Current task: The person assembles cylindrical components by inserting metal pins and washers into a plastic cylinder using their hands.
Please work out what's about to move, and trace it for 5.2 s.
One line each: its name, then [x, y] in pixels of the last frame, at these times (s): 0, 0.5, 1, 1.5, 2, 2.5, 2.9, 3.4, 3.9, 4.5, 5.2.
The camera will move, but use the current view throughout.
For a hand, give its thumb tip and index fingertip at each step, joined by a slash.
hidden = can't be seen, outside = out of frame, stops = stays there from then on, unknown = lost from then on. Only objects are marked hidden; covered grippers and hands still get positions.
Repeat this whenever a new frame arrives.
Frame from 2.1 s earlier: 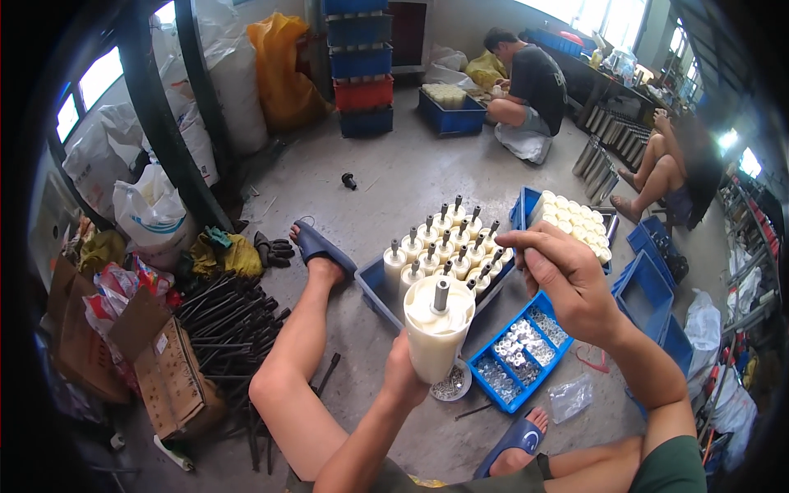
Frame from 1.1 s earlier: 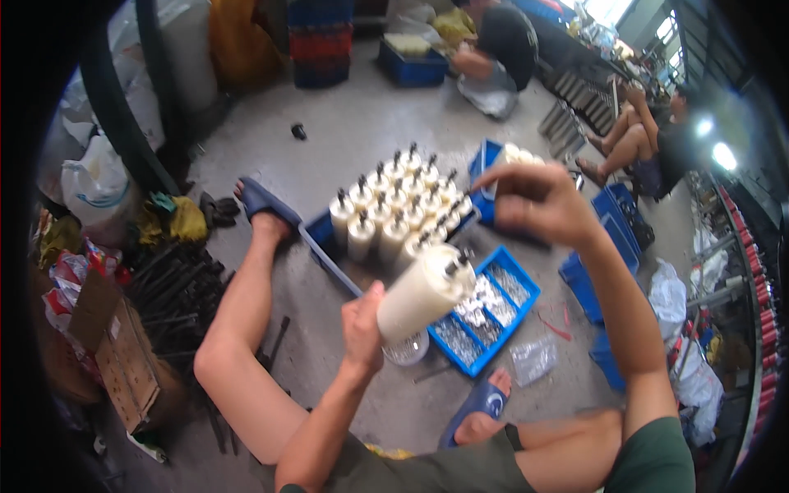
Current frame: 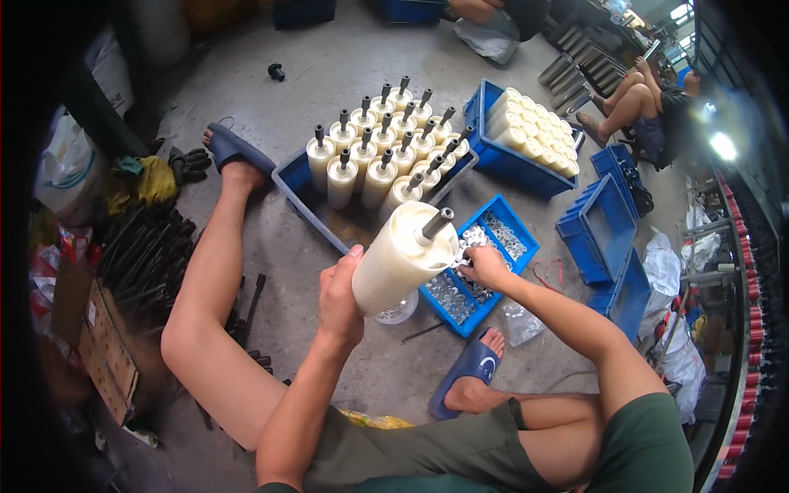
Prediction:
cream plastic roller with metal shaft: [402, 259] [403, 259] [408, 258] [409, 269] [417, 268] [417, 274] [416, 267] [362, 262] [366, 278] [401, 296] [399, 298]
white plastic spacer sleeve: hidden hidden hidden [486, 214] [487, 242] [472, 247] [466, 242] [365, 247] [363, 272] [415, 290] [420, 295]
flat metal washer: hidden hidden hidden hidden hidden hidden hidden hidden hidden [449, 267] [429, 297]
left hand: [352, 249]/[380, 264] [354, 249]/[380, 267] [356, 253]/[381, 255] [359, 253]/[375, 276] [361, 254]/[376, 272] [375, 256]/[397, 276] [372, 254]/[393, 266] [335, 255]/[354, 247] [353, 271]/[368, 267] [373, 266]/[396, 278] [374, 264]/[400, 275]
right hand: [461, 268]/[467, 260] [461, 267]/[460, 261] [458, 273]/[459, 265] [490, 227]/[481, 206] [493, 255]/[490, 235] [476, 269]/[474, 233] [472, 253]/[473, 224] [478, 289]/[478, 283] [461, 305]/[461, 304] [451, 283]/[452, 255] [433, 316]/[432, 280]

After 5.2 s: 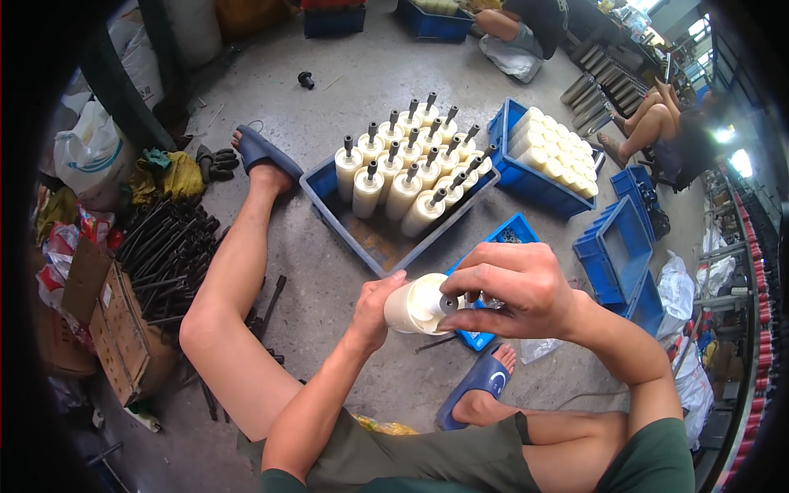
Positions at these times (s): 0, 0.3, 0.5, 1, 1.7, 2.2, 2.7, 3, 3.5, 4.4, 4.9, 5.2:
cream plastic roller with metal shaft: [418, 306] [419, 306] [415, 296] [385, 288] [412, 289] [422, 294] [424, 290] [428, 301] [428, 309] [431, 289] [360, 289] outside
white plastic spacer sleeve: [439, 304] [437, 304] [431, 295] [397, 283] [432, 281] [446, 288] [456, 278] [457, 293] [463, 297] [481, 268] [534, 251] hidden
flat metal washer: [449, 303] [445, 303] [437, 294] [404, 279] [440, 278] [458, 286] [468, 275] [471, 291] [477, 292] hidden hidden hidden
small metal screw: hidden hidden hidden hidden [477, 243] [452, 293] [464, 280] [468, 297] hidden hidden hidden hidden
left hand: [396, 272]/[420, 285] [392, 270]/[416, 284] [386, 264]/[406, 279] [349, 266]/[369, 272] [383, 261]/[403, 275] [393, 266]/[414, 283] [394, 266]/[412, 282] [403, 274]/[418, 293] [412, 287]/[425, 297] [399, 265]/[414, 286] [195, 391]/[199, 362] unknown
right hand: [451, 322]/[453, 287] [450, 327]/[448, 277] [490, 205]/[478, 210] [396, 321]/[390, 316] [489, 252]/[483, 238] [472, 296]/[463, 282] [479, 288]/[473, 275] [491, 299]/[483, 289] [505, 303]/[491, 289] [505, 271]/[499, 255] [539, 173]/[542, 216] [364, 303]/[436, 353]

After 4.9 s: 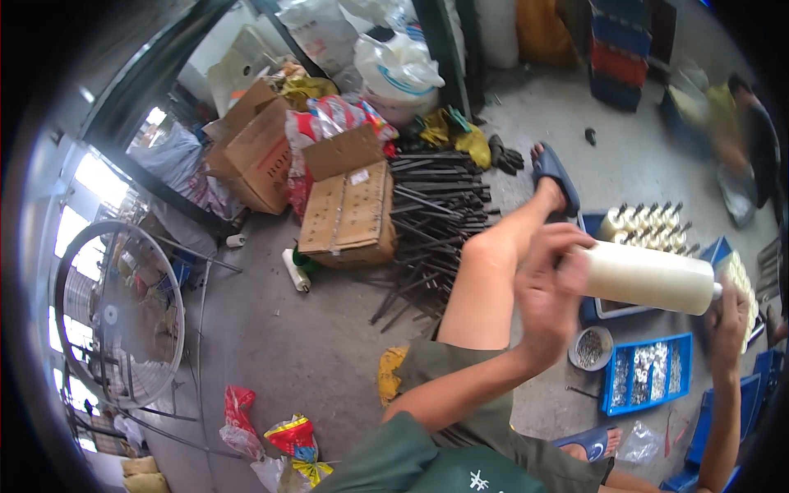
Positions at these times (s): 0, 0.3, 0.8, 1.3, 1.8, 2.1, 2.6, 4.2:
cream plastic roller with metal shaft: [644, 279] [608, 288] [251, 307] [254, 258] [259, 222] [259, 222] [259, 222] hidden
worn white roller: [296, 270] [296, 270] [296, 270] [296, 270] [303, 266] [292, 256] [285, 251] hidden
green cup with brush: [307, 261] [307, 261] [307, 261] [307, 261] [307, 261] [307, 261] [299, 262] [665, 199]
left hand: [582, 256]/[588, 248] [79, 266]/outside [219, 236]/[231, 258] [251, 267]/[255, 274] [323, 287]/[305, 282] [306, 270]/[309, 281] [306, 271]/[306, 275] [625, 168]/[631, 166]
right hand: [724, 278]/[716, 303] [654, 279]/[666, 321] [686, 287]/[683, 298] [680, 334]/[688, 331] [717, 360]/[722, 362] [717, 355]/[722, 359] [701, 359]/[705, 358] [641, 410]/[644, 411]

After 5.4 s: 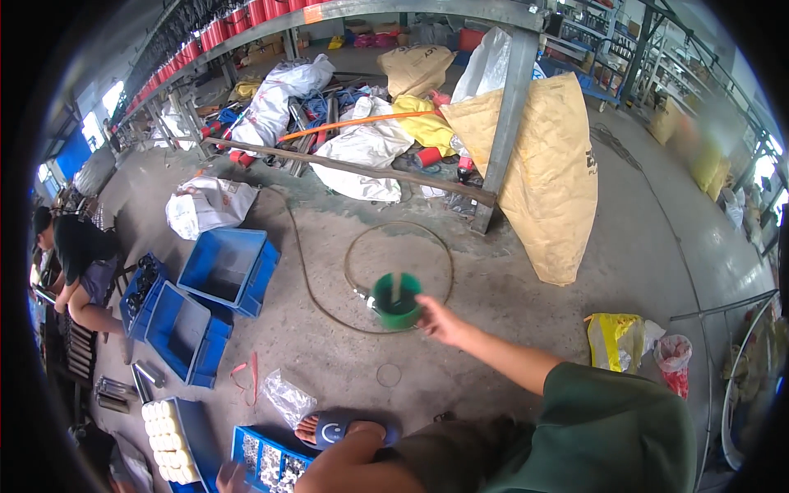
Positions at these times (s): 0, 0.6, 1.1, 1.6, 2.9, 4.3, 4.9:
green cup with brush: [397, 301] [485, 237] [473, 260] hidden hidden hidden hidden
pneumatic screwdriver with hose: [367, 298] [367, 298] [365, 326] [330, 414] stops
left hand: [239, 470]/[237, 463] outside unknown
right hand: [419, 295]/[421, 308] [498, 250]/[496, 259] [380, 315]/[394, 316] [265, 413]/[263, 402] outside [297, 471]/[289, 471] [290, 470]/[283, 471]

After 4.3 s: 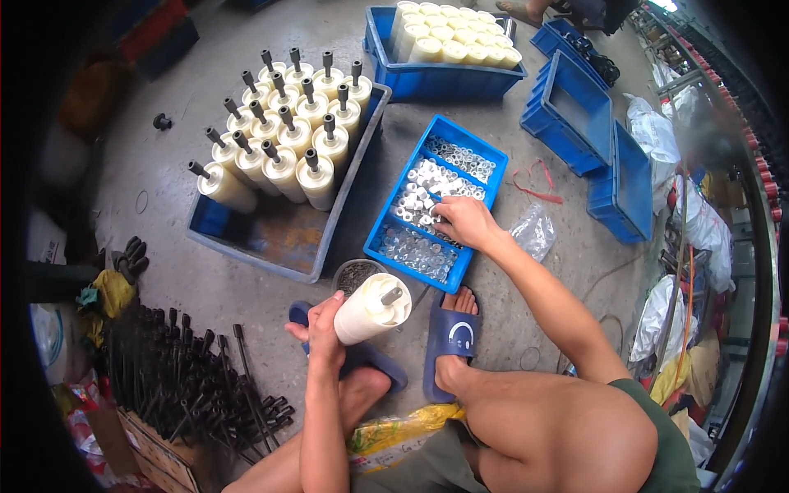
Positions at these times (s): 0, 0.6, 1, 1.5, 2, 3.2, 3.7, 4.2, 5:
cream plastic roller with metal shaft: [371, 309] [351, 302] [332, 298] [338, 305] [364, 294] [376, 301] [372, 296] [377, 293] [368, 311]
white plastic spacer sleeve: hidden hidden hidden hidden hidden hidden hidden [441, 209] [433, 266]
left hand: [334, 292]/[352, 300] [316, 298]/[331, 293] [313, 298]/[325, 291] [313, 302]/[325, 296] [331, 289]/[346, 288] [336, 290]/[352, 301] [333, 288]/[351, 296] [335, 288]/[348, 302] [316, 304]/[328, 318]
right hand: [439, 226]/[438, 213] [449, 221]/[448, 210] [438, 233]/[441, 226] [465, 195]/[468, 189] [451, 202]/[452, 201] [440, 223]/[443, 215] [430, 227]/[432, 219] [445, 219]/[442, 204] [439, 277]/[431, 259]

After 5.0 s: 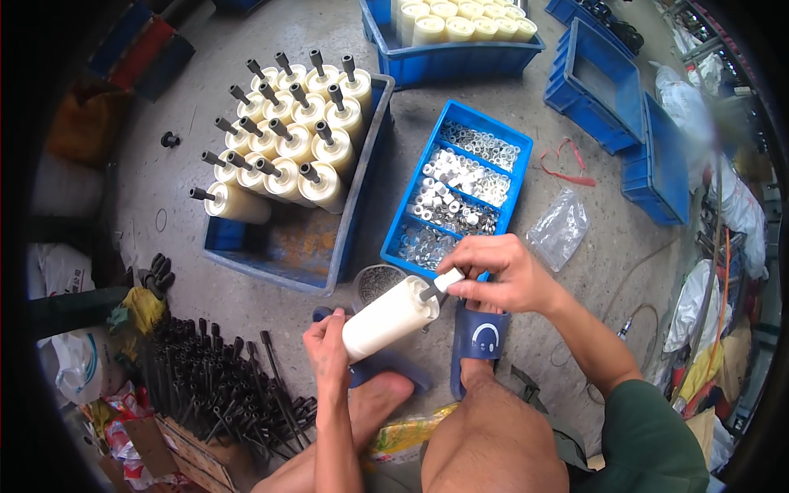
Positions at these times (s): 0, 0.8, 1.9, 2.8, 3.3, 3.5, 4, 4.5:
cream plastic roller with metal shaft: [388, 319] [383, 359] [339, 372] [376, 337] [389, 332] [389, 339] [377, 354] [379, 349]
white plastic spacer sleeve: [449, 280] [394, 372] [332, 382] [380, 337] [405, 326] [405, 336] [381, 358] [385, 354]
flat metal washer: hidden hidden hidden [432, 242] [336, 389] [337, 398] [382, 357] [386, 353]
left hand: [337, 311]/[351, 324] [338, 343]/[352, 356] [336, 332]/[346, 338] [328, 318]/[370, 322] [353, 325]/[360, 307] [358, 331]/[369, 314] [349, 321]/[372, 334] [349, 319]/[370, 332]
right hand: [456, 291]/[446, 272] [410, 384]/[382, 363] [468, 209]/[469, 201] [436, 248]/[435, 241] [336, 387]/[336, 375] [337, 393]/[335, 380] [406, 295]/[403, 295] [395, 295]/[395, 293]

